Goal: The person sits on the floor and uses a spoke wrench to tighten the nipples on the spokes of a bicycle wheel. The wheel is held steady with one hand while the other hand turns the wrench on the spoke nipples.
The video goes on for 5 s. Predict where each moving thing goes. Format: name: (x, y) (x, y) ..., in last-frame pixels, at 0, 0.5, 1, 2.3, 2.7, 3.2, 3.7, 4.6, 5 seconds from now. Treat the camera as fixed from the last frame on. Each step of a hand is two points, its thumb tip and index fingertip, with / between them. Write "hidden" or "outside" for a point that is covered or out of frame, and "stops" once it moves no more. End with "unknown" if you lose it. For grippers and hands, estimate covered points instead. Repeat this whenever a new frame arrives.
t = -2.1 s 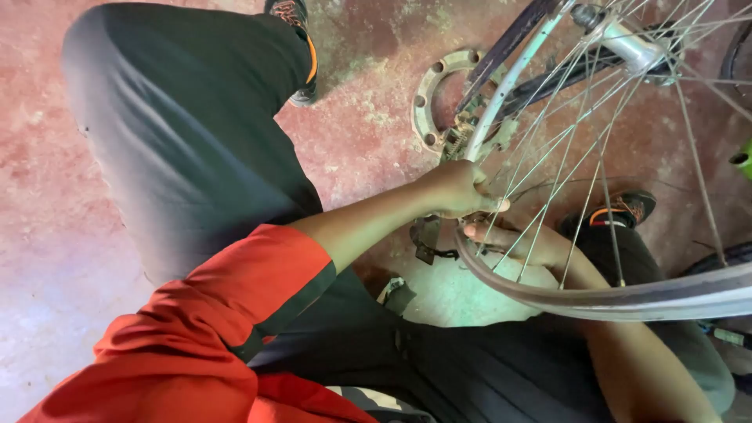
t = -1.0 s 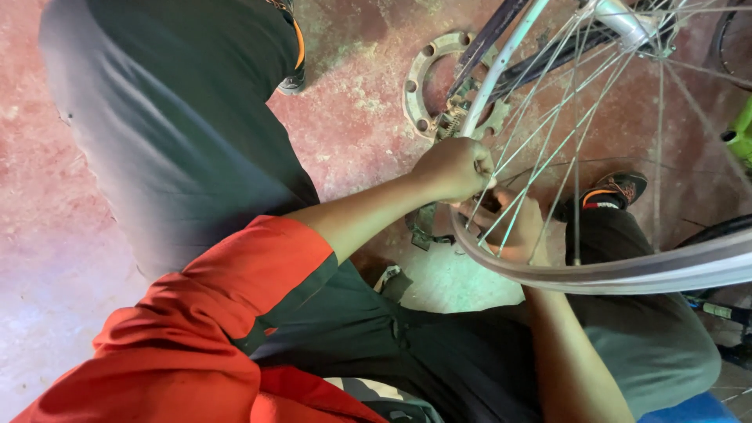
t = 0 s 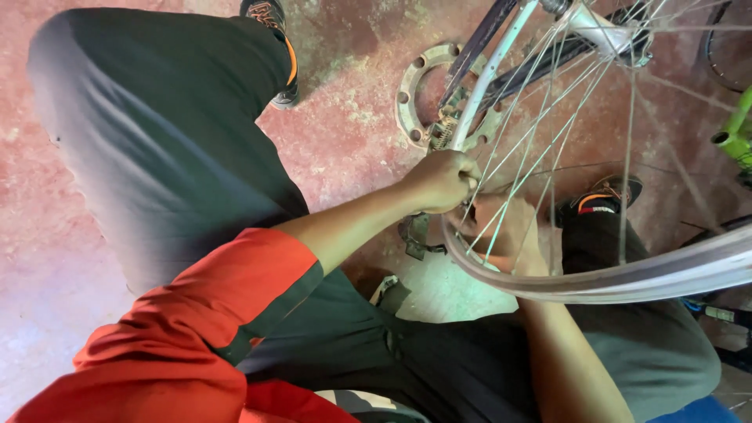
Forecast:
small ring-shaped metal spoke wrench: hidden hidden (478, 227) (462, 212) (487, 197) (522, 185) (517, 186) (503, 190) (498, 192)
left hand: (472, 183)/(479, 190) (466, 213)/(470, 197) (475, 207)/(470, 209) (471, 189)/(474, 180) (478, 182)/(477, 164) (465, 162)/(472, 155) (457, 152)/(468, 143) (473, 176)/(472, 177) (475, 174)/(477, 174)
right hand: (449, 197)/(449, 204) (464, 238)/(468, 230) (497, 214)/(481, 210) (465, 214)/(474, 210) (486, 197)/(497, 201) (514, 184)/(528, 196) (509, 187)/(522, 198) (490, 194)/(511, 186) (483, 199)/(504, 188)

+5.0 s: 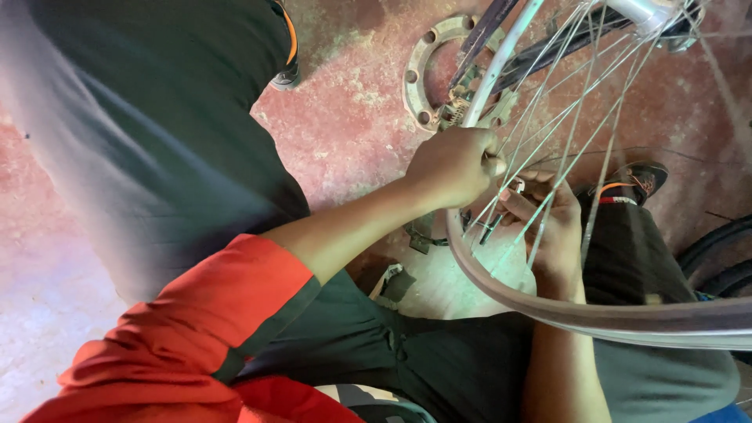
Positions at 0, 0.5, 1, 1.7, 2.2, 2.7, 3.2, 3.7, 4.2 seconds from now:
small ring-shaped metal spoke wrench: (516, 186) (519, 187) (519, 188) (521, 186) (506, 207) (475, 227) stops
left hand: (492, 167)/(494, 166) (476, 156)/(485, 145) (497, 175)/(497, 182) (465, 160)/(475, 147) (492, 167)/(482, 170) (491, 161)/(483, 168) (493, 163)/(485, 169) (506, 135)/(505, 156) (526, 158)/(517, 139)
right hand: (499, 193)/(522, 182) (505, 193)/(526, 181) (504, 191)/(524, 182) (512, 187)/(525, 188) (508, 206)/(517, 202) (481, 242)/(479, 211) (486, 233)/(469, 207) (487, 236)/(473, 209) (488, 235)/(467, 212)

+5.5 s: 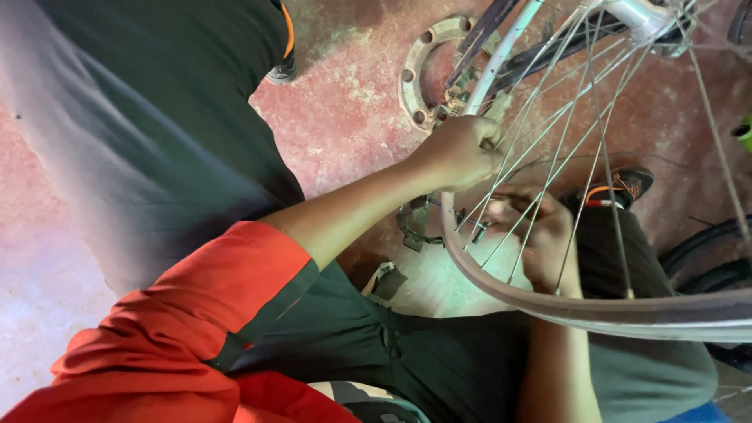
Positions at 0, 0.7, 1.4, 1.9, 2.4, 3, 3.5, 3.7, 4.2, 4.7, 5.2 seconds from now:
small ring-shaped metal spoke wrench: (495, 206) (472, 206) (462, 203) (467, 215) (468, 208) (464, 210) (462, 207) (463, 206) (525, 184) (522, 186) (519, 188)
left hand: (503, 163)/(496, 163) (508, 171)/(506, 158) (506, 170)/(505, 159) (506, 167)/(503, 154) (507, 165)/(503, 151) (507, 165)/(507, 157) (506, 167)/(507, 158) (507, 165)/(504, 156) (508, 170)/(508, 162) (575, 159)/(558, 184) (550, 95)/(540, 109)
right hand: (489, 209)/(500, 192) (455, 213)/(466, 196) (446, 208)/(467, 207) (459, 215)/(466, 206) (453, 208)/(466, 201) (470, 212)/(471, 196) (467, 219)/(468, 191) (463, 222)/(473, 194) (519, 188)/(530, 176) (536, 184)/(543, 186) (528, 189)/(540, 174)

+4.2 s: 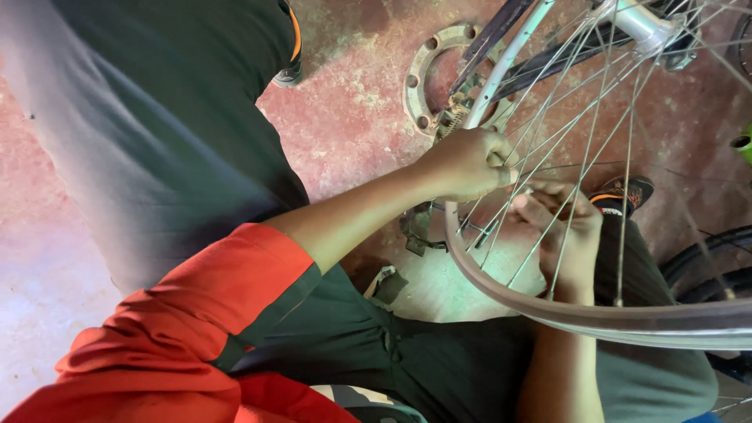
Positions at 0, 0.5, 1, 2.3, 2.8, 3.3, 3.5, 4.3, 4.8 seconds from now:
silver spoked bicycle wheel: (642, 26) (642, 32) (640, 32) (643, 32) (640, 32) (644, 34) (643, 31) (631, 92) (612, 89)
left hand: (509, 179)/(509, 171) (576, 170)/(559, 194) (551, 108)/(542, 120) (534, 113)/(525, 124) (550, 146)/(525, 159) (562, 117)/(552, 129) (552, 110)/(541, 120) (510, 111)/(499, 120) (491, 122)/(484, 129)
right hand: (520, 197)/(531, 186) (537, 193)/(544, 196) (530, 198)/(541, 183) (528, 196)/(535, 186) (524, 191)/(532, 194) (530, 194)/(535, 188) (531, 195)/(537, 186) (533, 185)/(538, 175) (539, 181)/(545, 197)

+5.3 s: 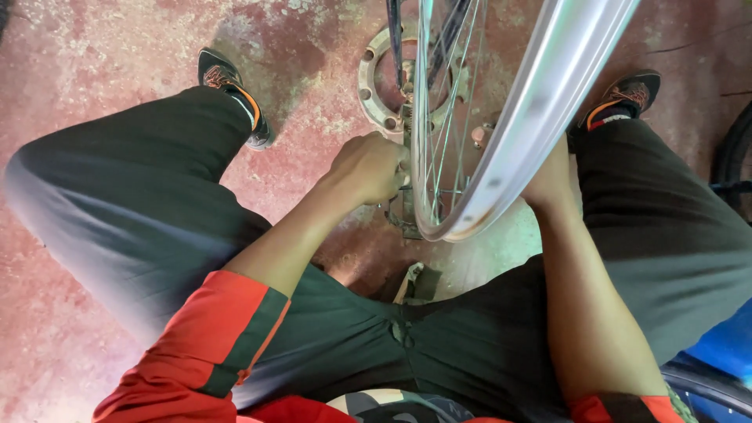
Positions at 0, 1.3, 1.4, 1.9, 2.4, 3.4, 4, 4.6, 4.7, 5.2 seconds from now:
silver spoked bicycle wheel: (499, 18) (501, 14) (506, 11) outside outside outside outside outside outside outside
small ring-shaped metal spoke wrench: (478, 141) (474, 148) (471, 147) (474, 150) (474, 151) stops
left hand: (397, 178)/(402, 178) (419, 154)/(426, 146) (422, 150)/(428, 152) (437, 147)/(437, 156) (418, 149)/(430, 155) (409, 160)/(430, 157) (421, 131)/(416, 126) (436, 126)/(431, 129) (434, 121)/(434, 128) (429, 131)/(431, 125)
right hand: (477, 157)/(487, 132) (484, 145)/(489, 155) (479, 143)/(496, 155) (460, 146)/(474, 140) (468, 141)/(485, 139) (472, 146)/(486, 141) stops

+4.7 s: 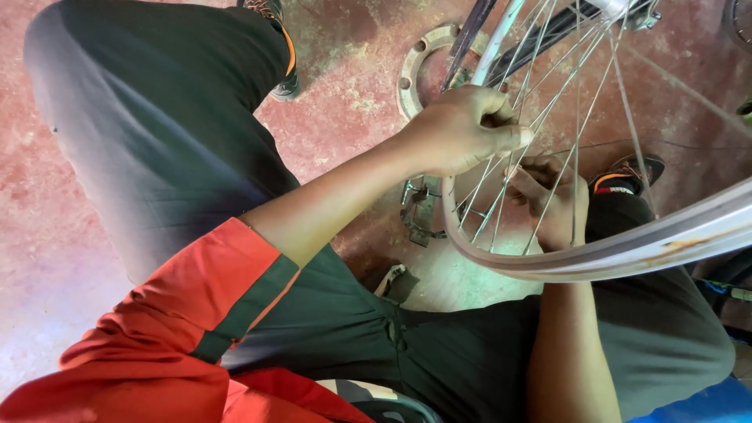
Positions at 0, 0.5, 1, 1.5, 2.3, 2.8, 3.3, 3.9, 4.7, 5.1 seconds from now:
silver spoked bicycle wheel: (613, 7) (611, 6) (612, 6) (612, 6) (611, 4) (613, 0) (611, 1) outside stops
small ring-shaped metal spoke wrench: (509, 176) (506, 177) (507, 182) (508, 180) (503, 182) (462, 198) (458, 201) (464, 210) (497, 192) (474, 195)
left hand: (519, 136)/(510, 142) (483, 141)/(484, 136) (474, 133)/(480, 118) (477, 133)/(479, 127) (471, 134)/(481, 127) (481, 135)/(489, 135) (479, 136)/(489, 136) (491, 139)/(490, 140) (488, 146)/(488, 137) (482, 162)/(484, 160)
right hand: (509, 169)/(520, 171) (510, 171)/(520, 173) (506, 170)/(518, 169) (511, 171)/(522, 172) (502, 175)/(513, 171) (464, 199)/(468, 181) (463, 207)/(453, 183) (474, 220)/(463, 194) (491, 189)/(506, 179) (471, 191)/(484, 181)

